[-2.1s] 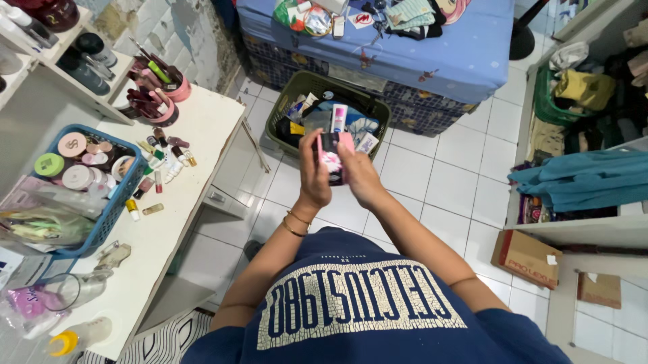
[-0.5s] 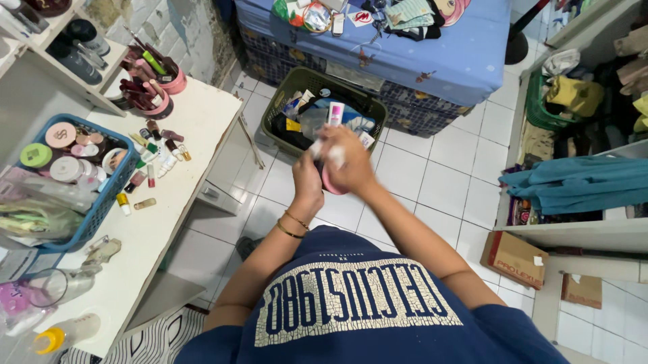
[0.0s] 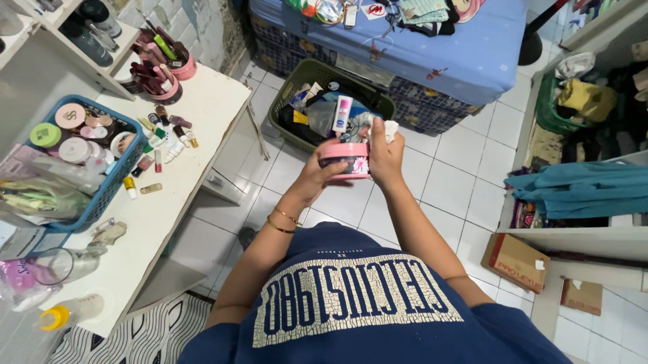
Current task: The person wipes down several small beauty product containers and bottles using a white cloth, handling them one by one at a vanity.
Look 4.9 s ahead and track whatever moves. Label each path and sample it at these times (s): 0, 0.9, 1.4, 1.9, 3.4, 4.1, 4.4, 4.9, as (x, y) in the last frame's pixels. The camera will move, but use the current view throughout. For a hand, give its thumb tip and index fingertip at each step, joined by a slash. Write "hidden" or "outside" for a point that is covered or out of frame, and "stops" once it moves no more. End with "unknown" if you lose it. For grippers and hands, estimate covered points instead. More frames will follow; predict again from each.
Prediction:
round pink container: (344, 161) (339, 168) (343, 170) (304, 166) (216, 123) stops
white wiping cloth: (383, 129) (387, 150) (336, 191) hidden (228, 134) (175, 166) (180, 140) (177, 123)
pink nail polish with black cap: (142, 166) (142, 166) (142, 166) (142, 166) (142, 166) (160, 159) (168, 156) (185, 146)
left hand: (343, 165)/(338, 143) (355, 191)/(319, 150) (348, 202)/(329, 144) (307, 186)/(283, 145) (164, 191)/(150, 183) (190, 186)/(184, 174) (157, 163)/(151, 156) (188, 155)/(199, 149)
right hand: (376, 121)/(361, 138) (381, 159)/(395, 143) (343, 195)/(333, 191) (298, 166)/(290, 174) (237, 130)/(237, 128) (166, 165)/(169, 160) (178, 130)/(177, 129) (169, 111)/(172, 118)

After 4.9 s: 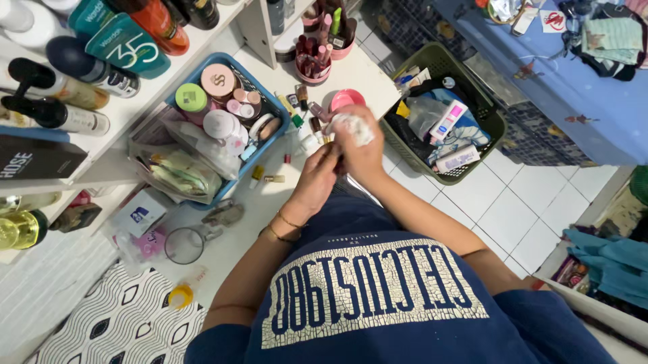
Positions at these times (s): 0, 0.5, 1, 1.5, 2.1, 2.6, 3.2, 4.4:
white wiping cloth: (352, 128) (385, 117) (337, 154) (355, 133) (329, 131) (333, 121) (345, 119) (324, 162)
pink nail polish with black cap: (330, 139) (336, 151) (333, 150) (330, 150) (312, 109) hidden hidden (332, 128)
left hand: (333, 151)/(344, 148) (325, 144)/(335, 147) (335, 147)/(341, 146) (343, 157)/(346, 145) (293, 108)/(321, 97) (346, 127)/(327, 109) (320, 118)/(337, 124) (315, 141)/(324, 155)
right hand: (354, 116)/(346, 117) (404, 103)/(385, 105) (346, 154)/(343, 141) (352, 133)/(367, 109) (337, 129)/(339, 115) (343, 108)/(332, 117) (344, 137)/(340, 118) (345, 122)/(344, 122)

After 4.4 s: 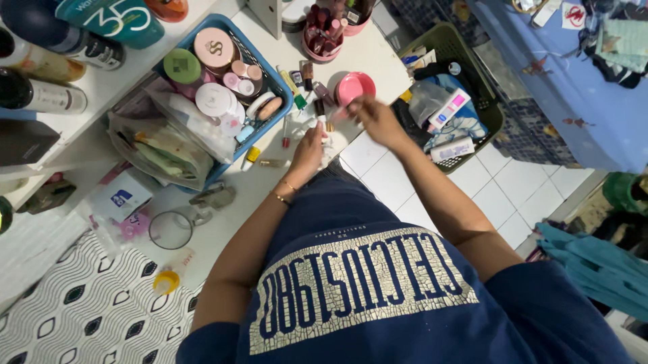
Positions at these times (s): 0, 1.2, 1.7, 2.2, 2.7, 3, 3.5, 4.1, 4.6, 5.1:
white wiping cloth: (325, 149) (305, 122) (323, 113) (320, 116) (358, 99) (358, 113) (351, 119) (382, 111) (375, 165) (407, 111)
pink nail polish with black cap: (340, 115) (355, 86) stops
mauve nail polish bottle: (323, 93) (318, 103) (338, 113) (315, 87) (342, 106) (342, 118) (337, 139) (357, 172) (348, 175) (366, 171)
left hand: (318, 126)/(325, 141) (307, 116)/(304, 111) (320, 106)/(324, 97) (319, 104)/(312, 87) (334, 124)/(328, 103) (336, 133)/(342, 122) (335, 142)/(355, 149) (352, 159)/(361, 189) (342, 153)/(368, 151) (355, 176)/(363, 162)
right hand: (353, 108)/(351, 107) (324, 112)/(333, 110) (357, 106)/(357, 114) (326, 130)/(327, 102) (355, 110)/(358, 96) (353, 117)/(351, 110) (354, 146)/(347, 133) (358, 153)/(351, 122) (395, 164)/(391, 135) (414, 107)/(411, 83)

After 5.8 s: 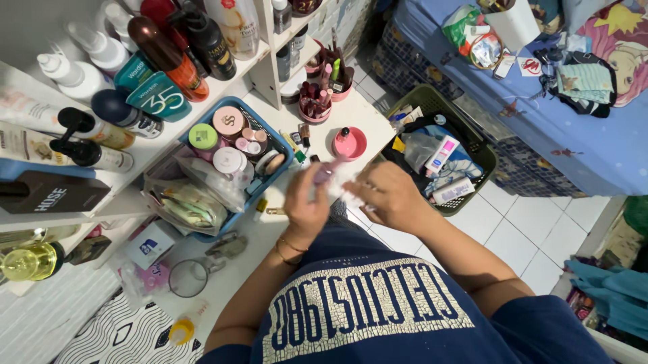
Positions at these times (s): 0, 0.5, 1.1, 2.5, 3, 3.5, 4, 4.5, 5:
white wiping cloth: (344, 185) (349, 168) (390, 149) (400, 172) (343, 138) (358, 134) (359, 135) (342, 166) (358, 143)
mauve nail polish bottle: (327, 173) (324, 175) (331, 167) (351, 131) stops
brown nail polish with black cap: (305, 134) (305, 134) (305, 134) hidden (322, 153) (312, 144) (342, 152) (337, 145) (323, 141)
left hand: (326, 176)/(315, 162) (329, 182)/(305, 171) (334, 179)/(308, 161) (310, 137)/(305, 130) (330, 159)/(319, 144) (292, 138)/(302, 132) (348, 161)/(344, 148) (340, 156)/(330, 139) (325, 153)/(315, 132)
right hand: (361, 196)/(343, 179) (354, 173)/(356, 156) (392, 140)/(394, 115) (417, 161)/(412, 159) (347, 118)/(347, 120) (358, 139)/(350, 131) (352, 131)/(349, 137) (348, 147)/(330, 138) (362, 163)/(359, 154)

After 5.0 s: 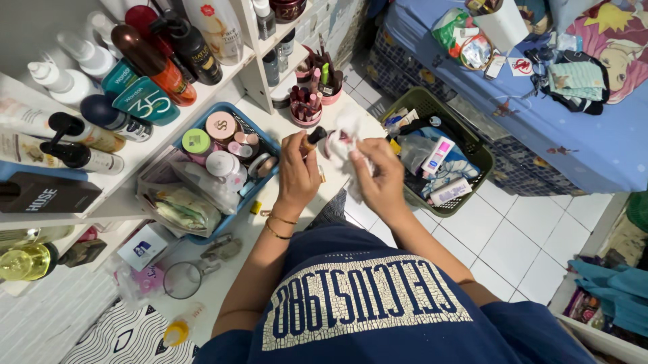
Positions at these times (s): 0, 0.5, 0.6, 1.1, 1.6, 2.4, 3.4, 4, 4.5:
white wiping cloth: (344, 140) (314, 156) (336, 142) (308, 133) (324, 123) (334, 123) (357, 128) (370, 121) (335, 157)
brown nail polish with black cap: (312, 140) (306, 154) (305, 157) (327, 147) (328, 143) (338, 145) hidden (343, 145) (299, 147)
left hand: (313, 151)/(302, 131) (320, 169)/(310, 149) (307, 170)/(294, 149) (313, 163)/(322, 145) (320, 154)/(317, 138) (328, 159)/(327, 138) (335, 162)/(332, 140) (342, 169)/(347, 150) (301, 155)/(308, 151)
right hand: (348, 159)/(345, 151) (329, 170)/(322, 159) (345, 162)/(344, 153) (333, 158)/(315, 143) (323, 162)/(326, 147) (332, 161)/(336, 140) (382, 130)/(376, 126) (384, 114)/(367, 108) (344, 163)/(343, 154)

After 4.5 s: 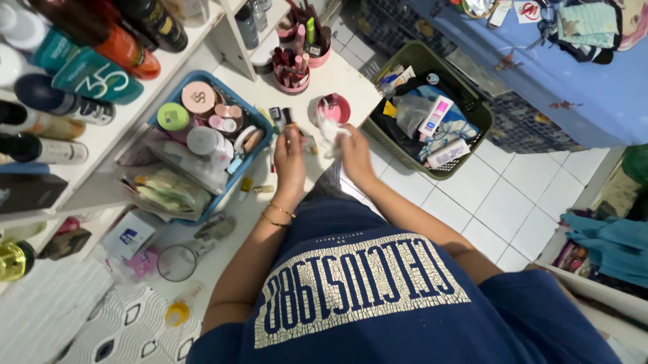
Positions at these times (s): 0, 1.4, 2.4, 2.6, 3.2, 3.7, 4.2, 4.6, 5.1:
white wiping cloth: (329, 132) (355, 112) (376, 129) (321, 122) (350, 89) (366, 68) (391, 106) (408, 111) (385, 98)
brown nail polish with black cap: (290, 122) (346, 107) (339, 102) stops
dark dropper bottle with white cap: (275, 115) (275, 115) (304, 113) (305, 113) (311, 113) (321, 125) (300, 125) (319, 149) (315, 152)
left hand: (292, 131)/(300, 127) (311, 151)/(313, 152) (310, 118)/(300, 110) (328, 136)/(324, 122) (317, 126)/(307, 118) (318, 126)/(332, 111) (300, 121)/(318, 108) (323, 141)/(341, 127) (321, 140)/(343, 125)
right hand: (339, 138)/(337, 129) (347, 113)/(351, 102) (395, 127)/(377, 123) (333, 129)/(338, 115) (349, 101)/(343, 94) (366, 87)/(372, 66) (407, 114)/(418, 100) (418, 125)/(429, 104) (393, 107)/(391, 97)

